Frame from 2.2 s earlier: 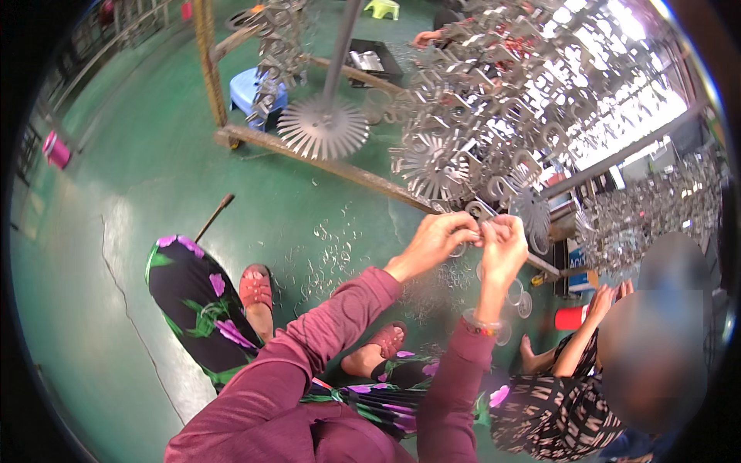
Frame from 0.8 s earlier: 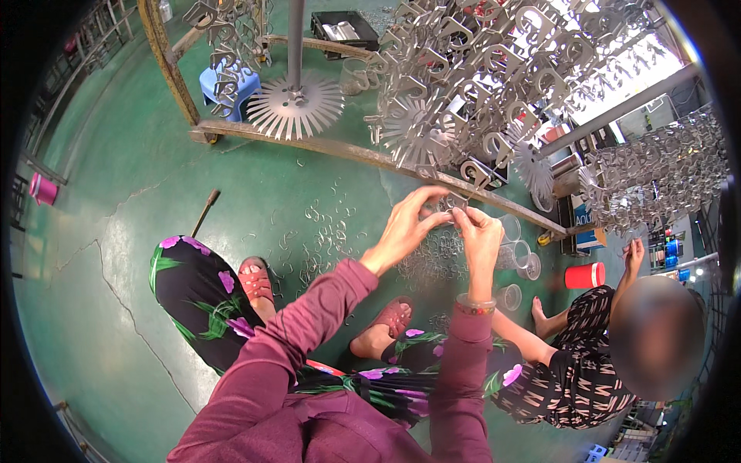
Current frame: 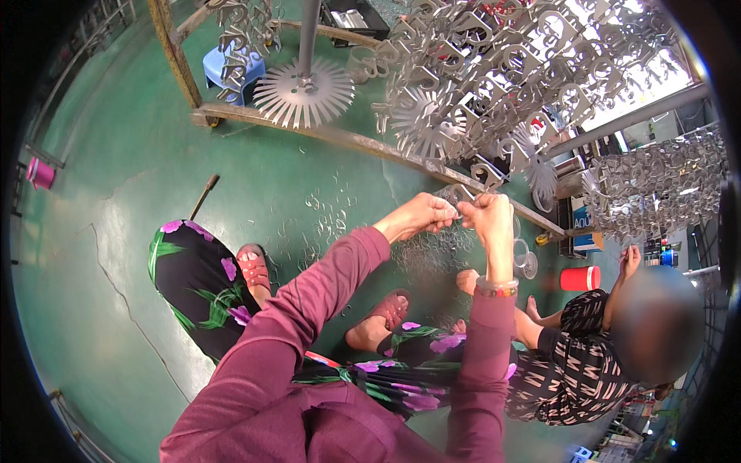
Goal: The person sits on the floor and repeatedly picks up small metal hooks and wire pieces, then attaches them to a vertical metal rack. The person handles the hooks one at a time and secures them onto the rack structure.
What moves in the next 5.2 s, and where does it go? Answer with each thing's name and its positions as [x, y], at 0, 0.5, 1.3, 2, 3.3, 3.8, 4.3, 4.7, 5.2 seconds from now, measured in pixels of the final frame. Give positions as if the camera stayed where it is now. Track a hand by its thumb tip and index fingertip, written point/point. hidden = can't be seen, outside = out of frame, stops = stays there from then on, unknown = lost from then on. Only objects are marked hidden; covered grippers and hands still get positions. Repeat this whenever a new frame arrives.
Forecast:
linked metal hook brackets: [455, 197] [437, 165] [444, 165] [457, 179] [451, 183] [443, 180] [435, 176] [426, 167] [431, 167]
left hand: [454, 212]/[455, 220] [408, 153]/[416, 153] [426, 148]/[434, 156] [439, 160]/[448, 163] [430, 156]/[442, 165] [432, 160]/[436, 165] [425, 160]/[429, 164] [417, 156]/[419, 165] [420, 161]/[425, 165]
right hand: [462, 204]/[470, 214] [453, 160]/[459, 168] [459, 157]/[466, 163] [474, 172]/[481, 170] [460, 167]/[475, 168] [455, 170]/[465, 180] [460, 187]/[463, 176] [435, 172]/[443, 174] [436, 171]/[436, 178]

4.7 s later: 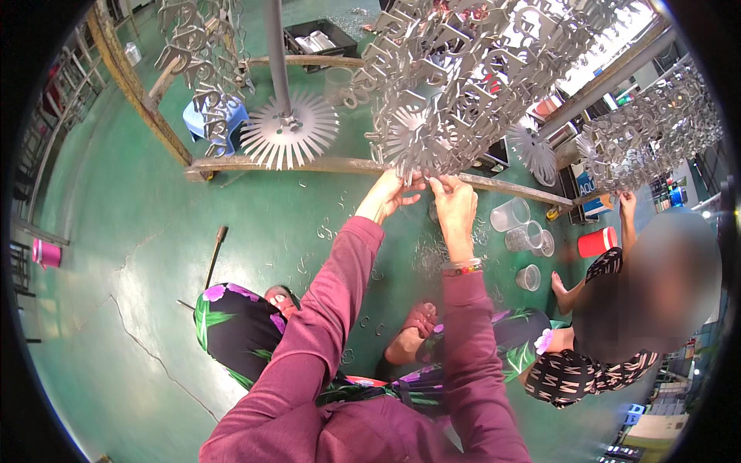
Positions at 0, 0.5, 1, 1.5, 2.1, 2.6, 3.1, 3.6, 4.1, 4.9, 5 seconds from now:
linked metal hook brackets: [424, 176] [429, 175] [435, 173] [428, 178] [406, 170] [403, 168] [411, 172] [411, 174] [418, 170] [445, 181] [447, 173]
left hand: [412, 167]/[416, 174] [416, 170]/[422, 174] [420, 172]/[428, 173] [421, 172]/[424, 173] [399, 170]/[399, 161] [392, 164]/[398, 154] [398, 173]/[398, 161] [397, 171]/[394, 157] [397, 167]/[400, 163] [464, 144]/[458, 130] [473, 137]/[466, 125]
right hand: [434, 179]/[442, 179] [434, 178]/[436, 184] [442, 178]/[440, 182] [436, 187]/[442, 191] [407, 185]/[415, 184] [416, 178]/[416, 183] [427, 186]/[431, 188] [423, 187]/[428, 189] [429, 179]/[428, 183] [425, 193]/[431, 198] [425, 192]/[431, 198]

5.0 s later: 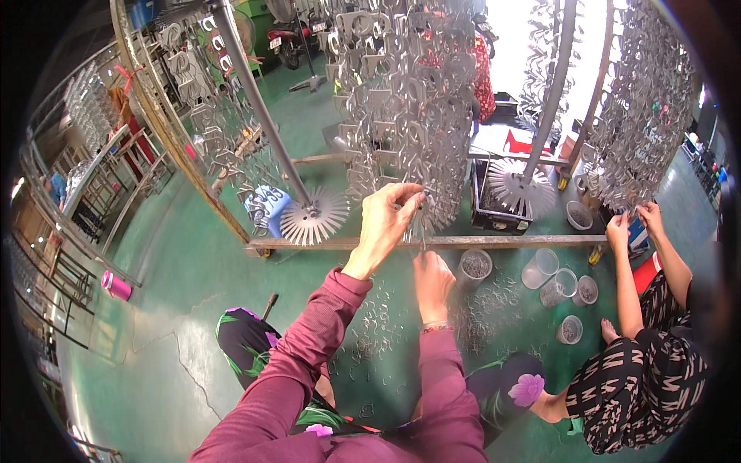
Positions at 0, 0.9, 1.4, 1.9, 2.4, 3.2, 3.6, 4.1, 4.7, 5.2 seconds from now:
linked metal hook brackets: [423, 235] [424, 200] [419, 258] [461, 272] [503, 300] [445, 275] [424, 287] [400, 246] [423, 216] [423, 218]
small wire hook: hidden hidden hidden hidden [393, 341] [429, 276] [425, 270] [413, 215] [432, 187] [422, 196]
left hand: [420, 199]/[416, 190] [416, 205]/[413, 197] [412, 224]/[411, 222] [416, 309]/[415, 306] [392, 341]/[391, 339] [421, 290]/[420, 282] [420, 277]/[419, 270] [408, 223]/[411, 221] [425, 195]/[424, 192] [417, 198]/[405, 184]
right hand: [420, 257]/[425, 261] [431, 185]/[437, 182] [432, 238]/[447, 228] [472, 277]/[479, 262] [513, 314]/[522, 298] [456, 283]/[459, 276] [429, 279]/[431, 270] [432, 173]/[449, 172] [438, 182]/[449, 179] [442, 187]/[454, 178]

